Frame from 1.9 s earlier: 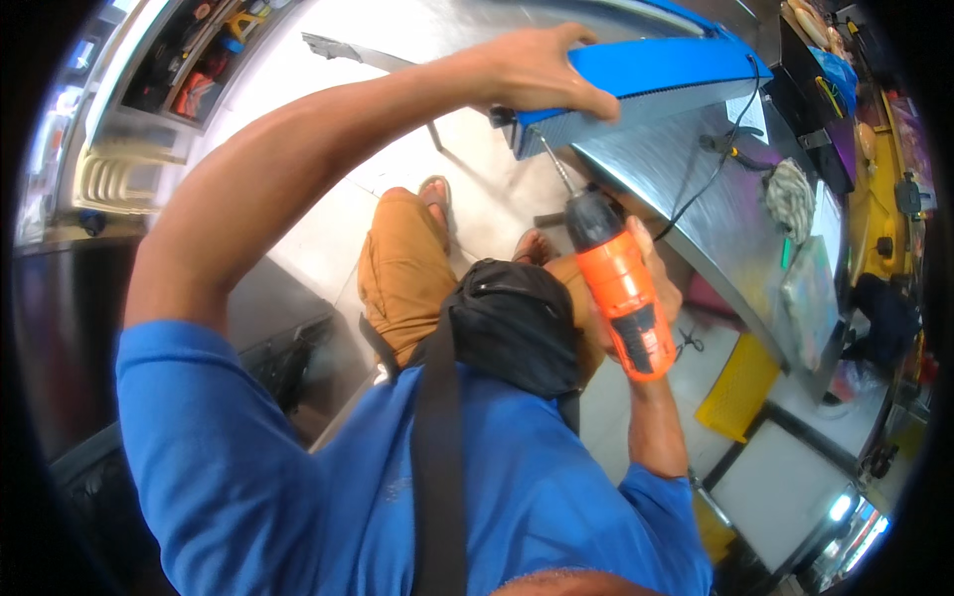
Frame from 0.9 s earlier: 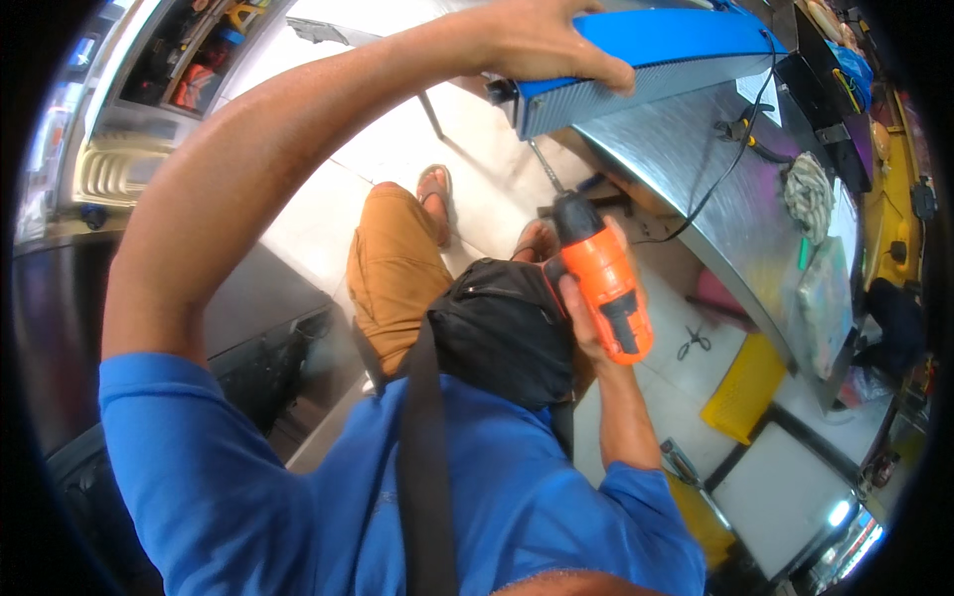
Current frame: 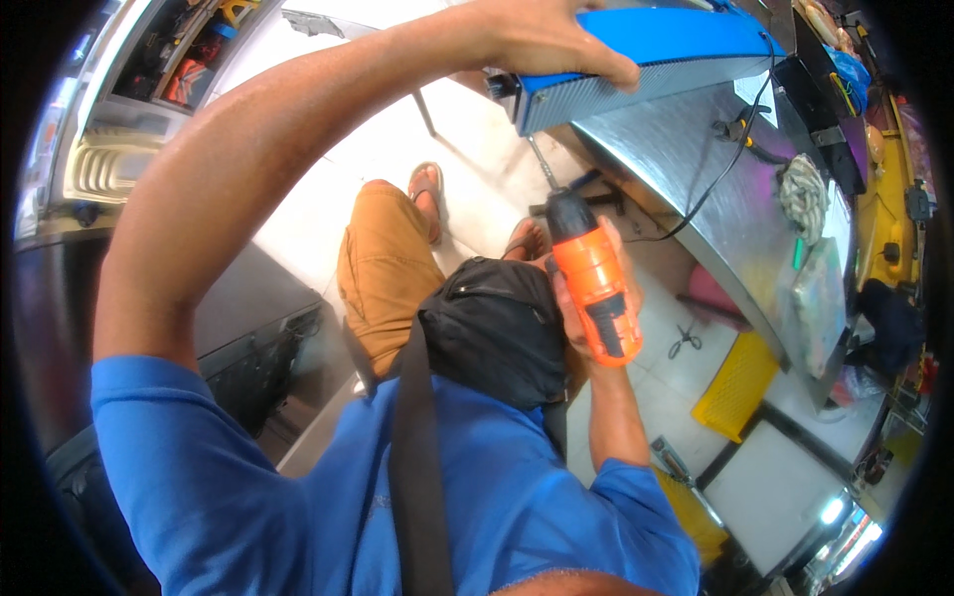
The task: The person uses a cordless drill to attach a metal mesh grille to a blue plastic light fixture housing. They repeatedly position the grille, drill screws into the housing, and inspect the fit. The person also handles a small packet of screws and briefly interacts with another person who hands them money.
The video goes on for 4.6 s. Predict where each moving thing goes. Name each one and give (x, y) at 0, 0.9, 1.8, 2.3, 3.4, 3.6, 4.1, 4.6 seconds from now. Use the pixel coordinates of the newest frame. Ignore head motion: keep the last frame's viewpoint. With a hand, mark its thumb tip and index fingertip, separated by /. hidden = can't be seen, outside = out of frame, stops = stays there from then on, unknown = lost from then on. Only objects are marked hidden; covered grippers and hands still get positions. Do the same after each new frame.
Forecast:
orange cordless drill: (590, 277) (599, 270) (614, 272) (645, 292) (696, 300) (686, 299) (674, 294) (682, 299)
blue housing with gray mesh grille: (648, 54) (646, 49) (635, 35) (583, 7) (545, 18) (540, 16) (545, 20) (544, 26)
left hand: (626, 74)/(582, 5) (632, 73)/(579, 6) (574, 57)/outside (532, 15)/outside (700, 159)/(715, 84) (703, 164)/(713, 85) (671, 143)/(722, 89) (662, 141)/(720, 94)
right hand: (563, 270)/(603, 219) (550, 276)/(571, 229) (568, 282)/(591, 244) (600, 294)/(639, 244) (669, 283)/(733, 261) (683, 292)/(706, 256) (641, 262)/(720, 256) (649, 269)/(715, 253)

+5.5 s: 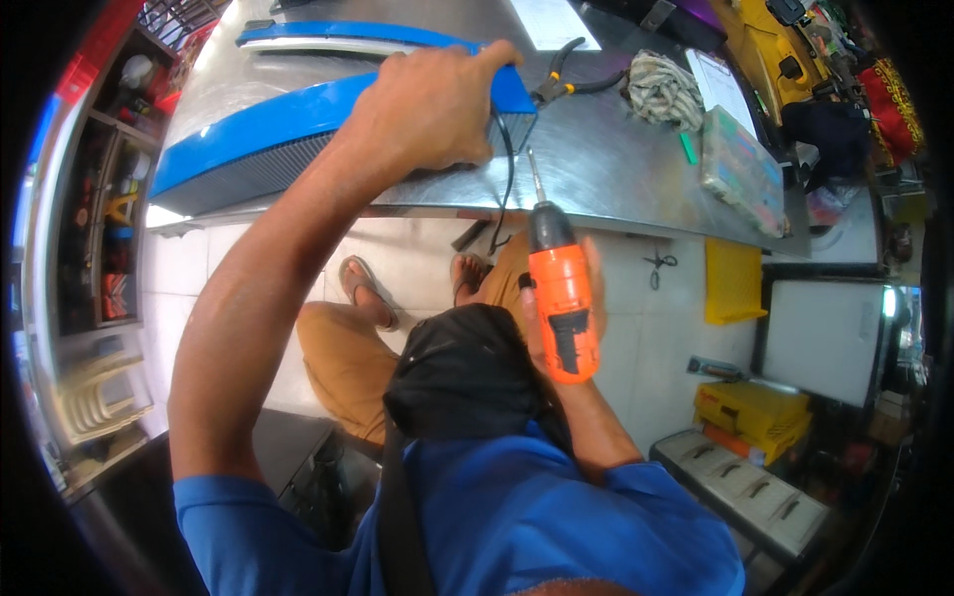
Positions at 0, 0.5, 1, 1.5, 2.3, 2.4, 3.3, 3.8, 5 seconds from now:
orange cordless drill: (560, 291) (544, 286) (541, 285) (535, 287) (533, 286) (535, 288) (534, 287) (544, 295) (618, 135)
right hand: (535, 282)/(569, 239) (514, 269)/(563, 233) (507, 277)/(546, 240) (509, 278)/(550, 238) (497, 263)/(510, 247) (496, 262)/(508, 249) (509, 275)/(553, 236) (511, 289)/(551, 246) (437, 172)/(403, 120)

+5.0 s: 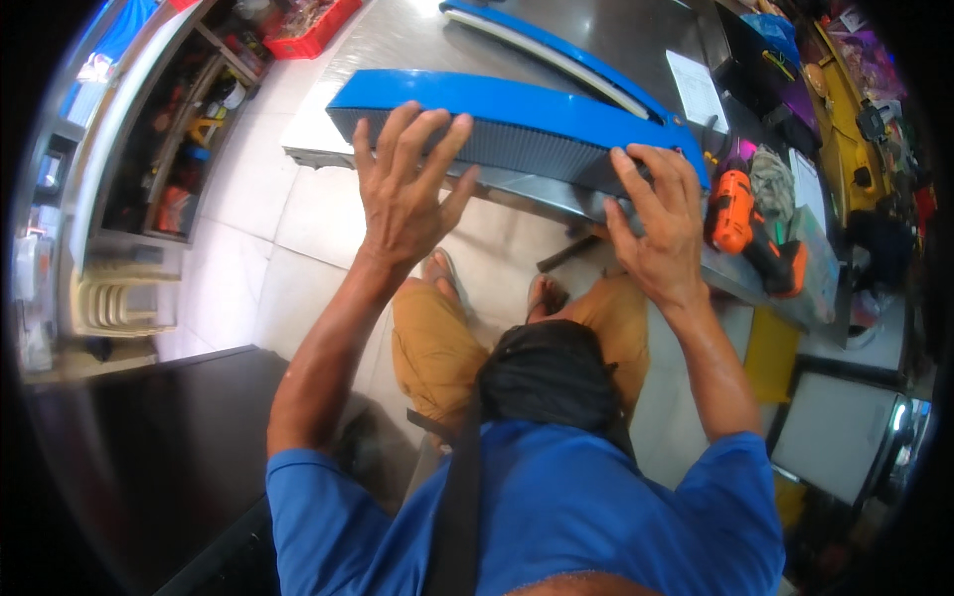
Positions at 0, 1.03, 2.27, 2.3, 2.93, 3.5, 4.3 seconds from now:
orange cordless drill: (744, 226) (744, 226) (744, 226) (744, 226) (744, 226) (744, 226) (726, 201)
blue housing with gray mesh grille: (522, 124) (506, 123) (542, 127) (542, 128) (534, 127) (541, 154) (546, 150)
left hand: (468, 175)/(470, 121) (366, 133)/(335, 111) (576, 194)/(614, 153) (578, 194)/(615, 153) (632, 169)/(614, 106) (635, 190)/(626, 123) (622, 217)/(674, 146)
right hand: (617, 203)/(617, 154) (667, 200)/(691, 156) (666, 223)/(687, 193) (666, 223)/(686, 194) (671, 226)/(687, 200) (668, 245)/(691, 223) (737, 229)/(744, 184)

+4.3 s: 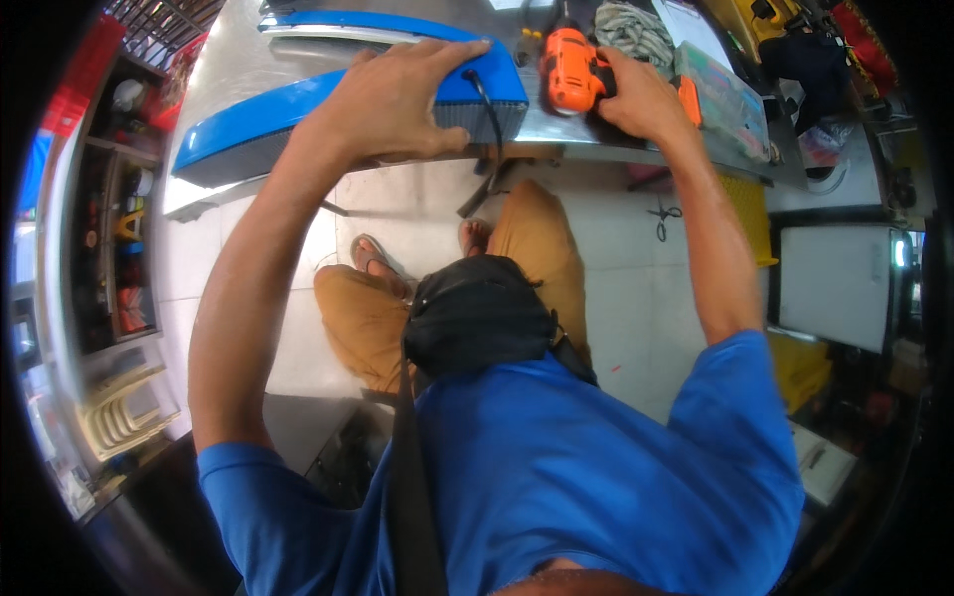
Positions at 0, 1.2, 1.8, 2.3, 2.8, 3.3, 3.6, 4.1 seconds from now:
orange cordless drill: (581, 74) (523, 279) (521, 280) (519, 281) (504, 277) (512, 279) (512, 278) (532, 276)
left hand: (451, 137)/(476, 43) (490, 149)/(484, 63) (488, 151)/(484, 63) (490, 155)/(484, 65) (478, 151)/(485, 61) (485, 154)/(493, 62) (485, 150)/(487, 62) (512, 150)/(479, 68)
right hand: (612, 99)/(605, 51) (516, 294)/(526, 243) (511, 296)/(519, 254) (507, 297)/(518, 265) (498, 288)/(508, 256) (498, 289)/(510, 261) (500, 290)/(510, 249) (513, 292)/(529, 236)

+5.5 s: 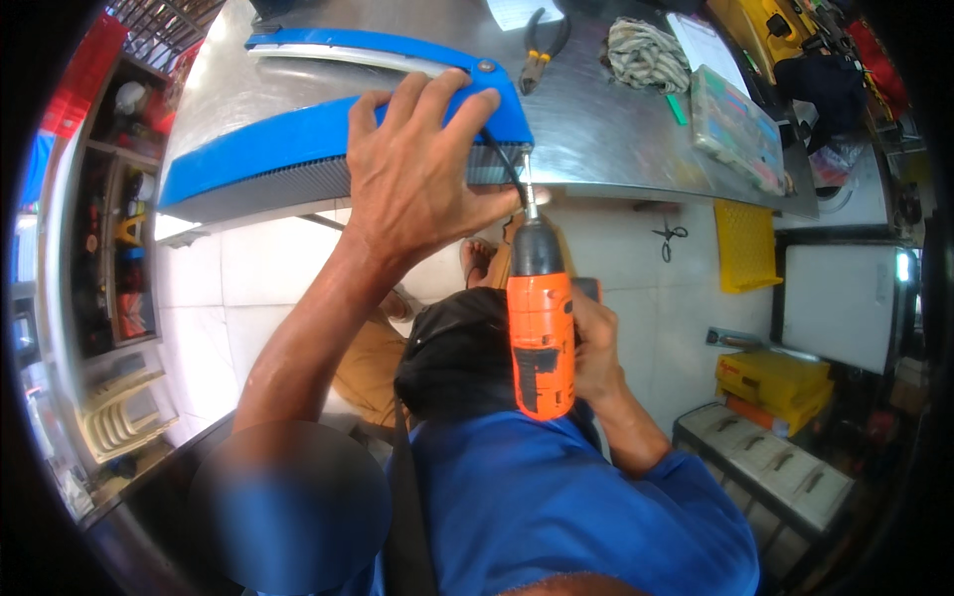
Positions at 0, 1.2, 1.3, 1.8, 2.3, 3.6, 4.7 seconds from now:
orange cordless drill: (540, 322) (594, 87) stops
blue housing with gray mesh grille: (343, 149) (333, 146) (334, 146) (329, 151) (326, 151) (310, 149) (325, 143)
left hand: (515, 187)/(490, 101) (426, 187)/(442, 146) (427, 185)/(442, 146) (426, 189)/(446, 156) (235, 224)/(172, 199) (201, 193)/(184, 208) (178, 213)/(189, 219)
right hand: (515, 342)/(530, 303) (551, 162)/(508, 113) (546, 161)/(500, 122) (547, 173)/(551, 124) (534, 186)/(540, 151) (564, 189)/(563, 155) (572, 170)/(570, 136)

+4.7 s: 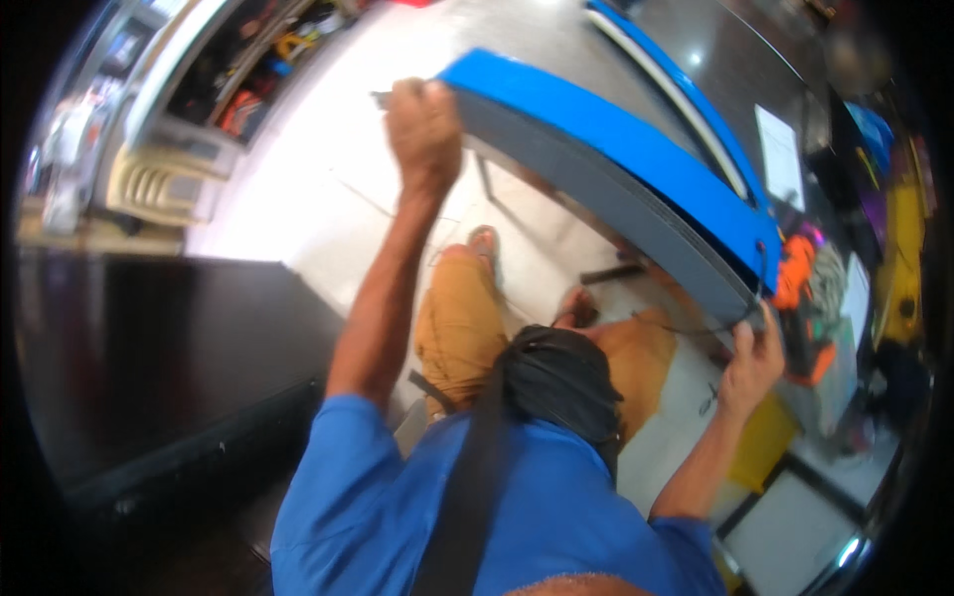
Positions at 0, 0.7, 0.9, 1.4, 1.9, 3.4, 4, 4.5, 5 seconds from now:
orange cordless drill: (797, 298) (797, 298) (799, 285) (734, 440) (547, 340) (552, 344) (560, 348) (570, 357) (551, 349)
blue housing with gray mesh grille: (626, 167) (620, 162) (628, 162) (666, 186) (678, 181) (668, 185) stops
left hand: (434, 86)/(433, 99) (456, 155)/(428, 67) (486, 158)/(463, 73) (546, 200)/(522, 100) (575, 194)/(559, 104) (578, 198)/(563, 117) (586, 199)/(568, 122) (531, 203)/(563, 114) (531, 199)/(562, 115)
right hand: (740, 326)/(754, 301) (792, 320)/(833, 285) (792, 314)/(826, 276) (694, 414)/(716, 397) (542, 341)/(566, 300) (535, 352)/(552, 332) (540, 347)/(553, 332) (551, 353)/(561, 331) (542, 353)/(552, 333)

